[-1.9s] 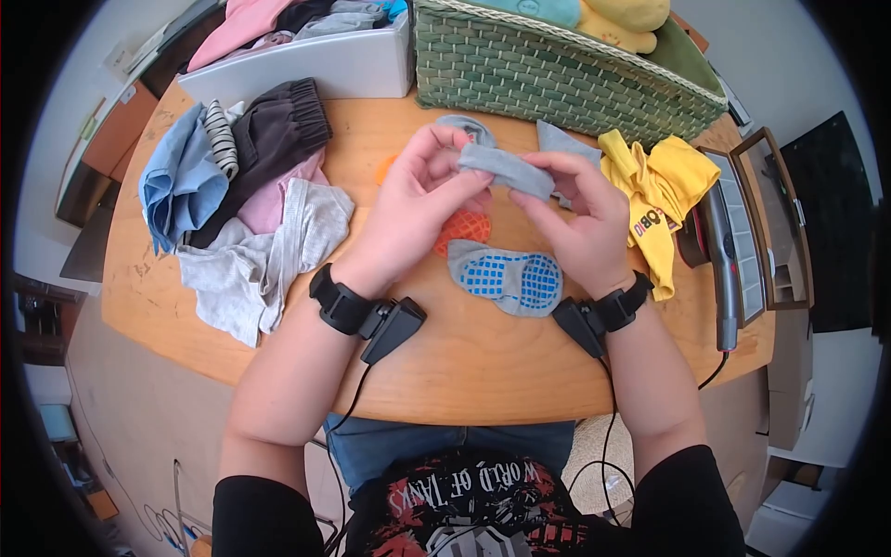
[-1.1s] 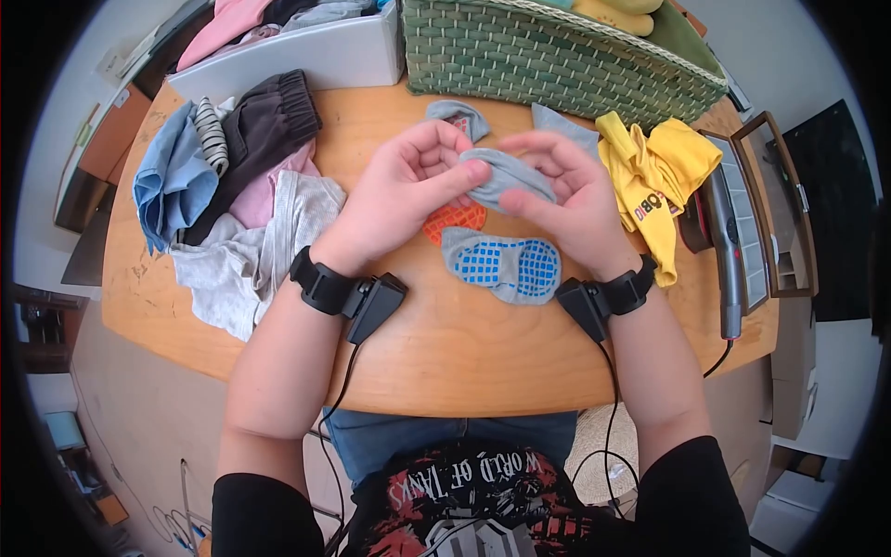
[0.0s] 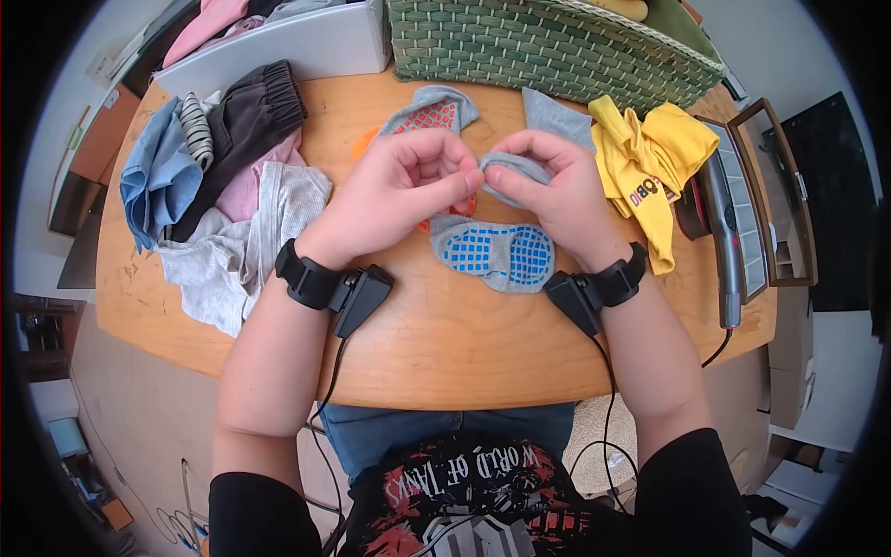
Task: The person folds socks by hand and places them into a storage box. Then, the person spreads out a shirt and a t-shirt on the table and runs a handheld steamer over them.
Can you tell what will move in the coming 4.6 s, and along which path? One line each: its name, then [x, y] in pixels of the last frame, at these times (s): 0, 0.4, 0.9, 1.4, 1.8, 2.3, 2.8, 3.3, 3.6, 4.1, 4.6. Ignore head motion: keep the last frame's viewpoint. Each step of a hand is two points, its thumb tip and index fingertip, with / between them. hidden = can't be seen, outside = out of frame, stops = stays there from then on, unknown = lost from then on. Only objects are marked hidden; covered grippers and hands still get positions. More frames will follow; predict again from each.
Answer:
rolled grey sock: [512, 174] [501, 166] [476, 163] [464, 159] [449, 153] [448, 155] [446, 157] [450, 166] [456, 162] [474, 157] [478, 146]
left hand: [476, 179]/[472, 178] [467, 159]/[467, 149] [466, 163]/[466, 145] [469, 162]/[471, 142] [471, 167]/[470, 140] [473, 168]/[468, 152] [473, 169]/[472, 153] [470, 176]/[474, 156] [474, 175]/[476, 141] [460, 149]/[468, 129] [466, 170]/[471, 107]
right hand: [489, 173]/[491, 161] [489, 177]/[497, 128] [499, 164]/[494, 137] [498, 164]/[494, 138] [498, 161]/[501, 149] [501, 157]/[503, 148] [496, 167]/[499, 156] [501, 172]/[505, 162] [496, 176]/[501, 141] [508, 153]/[504, 129] [512, 141]/[504, 120]

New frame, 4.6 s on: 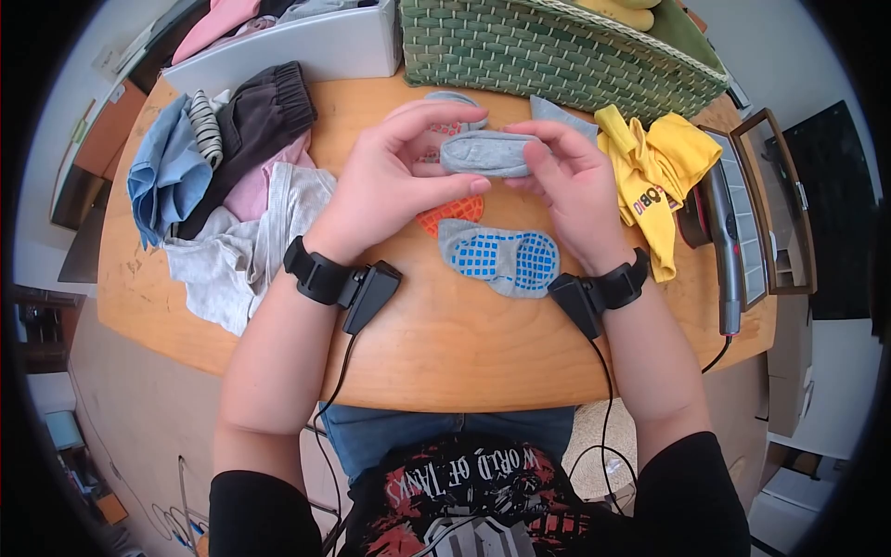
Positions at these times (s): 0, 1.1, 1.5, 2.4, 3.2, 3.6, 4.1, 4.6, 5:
rolled grey sock: [489, 153] [498, 150] [492, 157] [483, 187] [502, 146] [506, 157] [489, 160] [475, 176] [479, 173]
left hand: [477, 177]/[482, 115] [467, 150]/[469, 133] [467, 169]/[469, 131] [457, 180]/[458, 163] [460, 152]/[460, 132] [475, 166]/[475, 137] [480, 167]/[479, 144] [488, 180]/[485, 162] [490, 188]/[485, 159]
right hand: [521, 150]/[514, 128] [530, 145]/[518, 123] [519, 170]/[512, 137] [499, 197]/[501, 168] [536, 144]/[519, 120] [514, 165]/[519, 139] [516, 163]/[524, 134] [506, 173]/[505, 152] [511, 165]/[506, 148]

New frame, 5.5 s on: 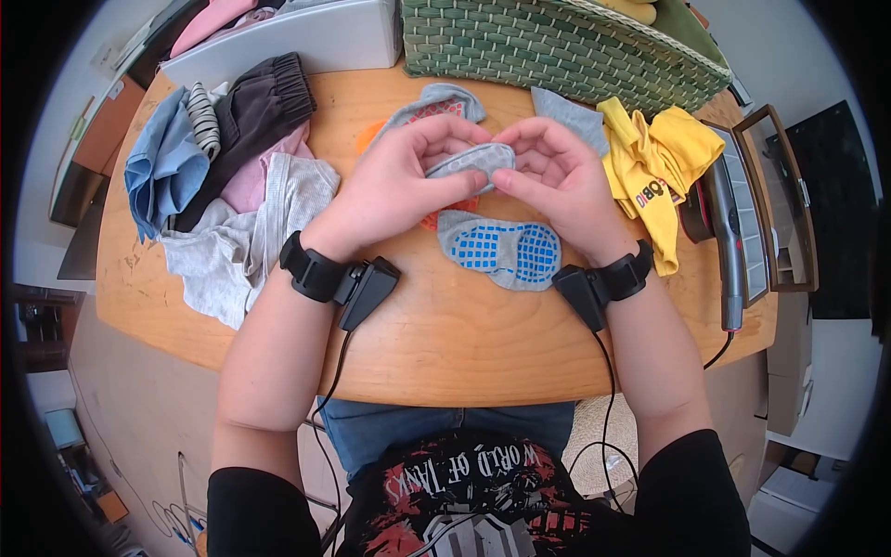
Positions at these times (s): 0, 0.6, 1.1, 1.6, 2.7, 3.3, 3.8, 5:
rolled grey sock: [473, 166] [467, 167] [463, 169] [467, 159] [499, 140] stops
left hand: [487, 173]/[486, 143] [493, 171]/[487, 153] [484, 175]/[478, 158] [480, 177]/[477, 136] [461, 127]/[481, 112] [476, 168]/[481, 114] [475, 163]/[480, 120] [468, 157]/[476, 109]
right hand: [499, 177]/[499, 139] [508, 162]/[505, 151] [505, 166]/[504, 153] [505, 170]/[495, 133] [533, 138]/[527, 115] [532, 142]/[526, 117] [514, 166]/[515, 120] [527, 142]/[521, 123]

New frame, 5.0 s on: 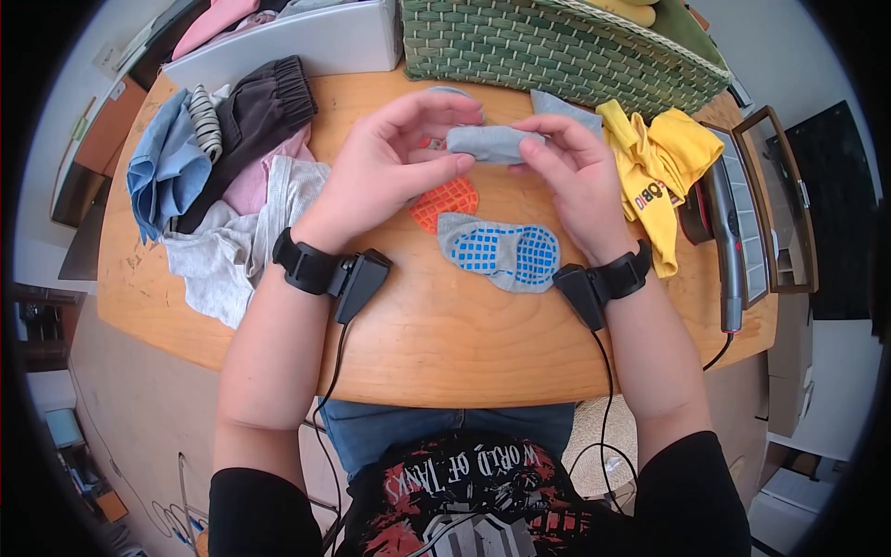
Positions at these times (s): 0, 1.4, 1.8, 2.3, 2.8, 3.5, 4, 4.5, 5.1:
rolled grey sock: [494, 143] outside outside outside stops
grey sock with red grip dots: [434, 136] [434, 136] [434, 136] [434, 136] [434, 136] [468, 115] [465, 167] [459, 181] [481, 186]
left hand: [467, 161]/[475, 113] outside outside outside outside [442, 124]/[432, 120] [432, 159]/[438, 133] [435, 186]/[480, 108] [432, 192]/[488, 131]
right hand: [526, 145]/[520, 127] [526, 130]/[511, 129] [521, 136]/[509, 139] [516, 140]/[504, 144] [519, 140]/[507, 144] [521, 133]/[514, 113] [567, 123]/[545, 122] [529, 141]/[499, 122] [587, 133]/[565, 127]

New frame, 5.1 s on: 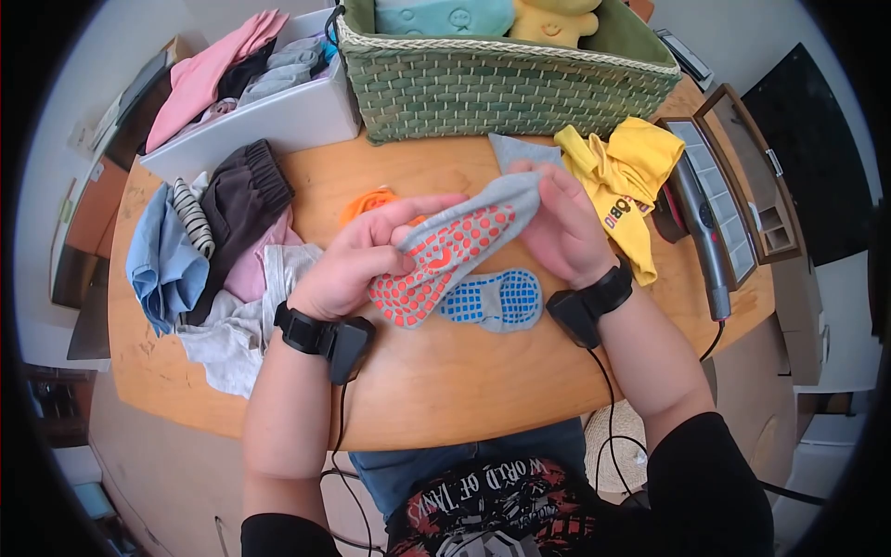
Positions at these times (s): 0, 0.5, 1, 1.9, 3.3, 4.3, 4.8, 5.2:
grey sock with red grip dots: [454, 249] [472, 253] [479, 260] [445, 197] [448, 194] [455, 198] stops
left hand: [411, 268]/[452, 194] [426, 275]/[456, 247] [430, 287]/[466, 250] [417, 208]/[448, 174] [437, 220]/[445, 181] [451, 233]/[465, 209] [444, 219]/[454, 198] [440, 220]/[450, 199]
right hand: [542, 181]/[521, 181] [569, 184]/[523, 181] [548, 175]/[521, 167] [488, 235]/[485, 196] [485, 215]/[490, 196] [470, 241]/[484, 227] [481, 214]/[495, 187] [484, 215]/[484, 194]

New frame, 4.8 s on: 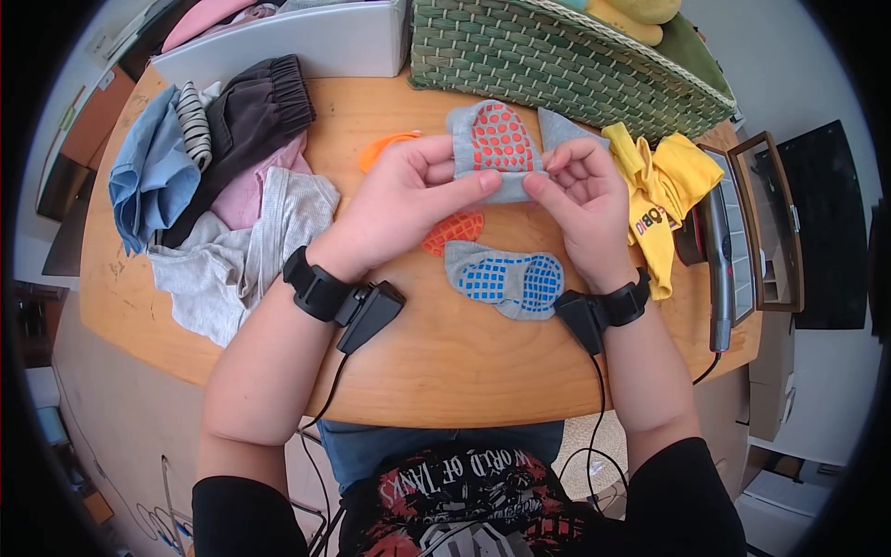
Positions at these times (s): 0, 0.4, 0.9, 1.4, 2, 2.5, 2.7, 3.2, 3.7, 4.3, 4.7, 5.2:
grey sock with red grip dots: [496, 156] [495, 163] [500, 167] [501, 167] [504, 163] [502, 163] [504, 158] [514, 157] [500, 163] [496, 169] [504, 160] [527, 148]
left hand: [494, 178]/[504, 159] [489, 178]/[499, 159] [493, 176]/[500, 173] [480, 164]/[494, 170] [465, 158]/[487, 150] [494, 191]/[500, 160] [488, 186]/[491, 156] [481, 183]/[471, 170] [480, 195]/[462, 180] [477, 181]/[463, 166] [477, 160]/[477, 143] [503, 174]/[504, 159]
right hand: [529, 184]/[550, 160] [535, 184]/[540, 163] [536, 184]/[541, 166] [510, 214]/[524, 183] [522, 192]/[530, 175] [528, 183]/[535, 169] [540, 172]/[538, 150] [550, 178]/[553, 156] [538, 178]/[524, 169] [529, 183]/[519, 142] [529, 198]/[526, 166] [538, 189]/[548, 162]

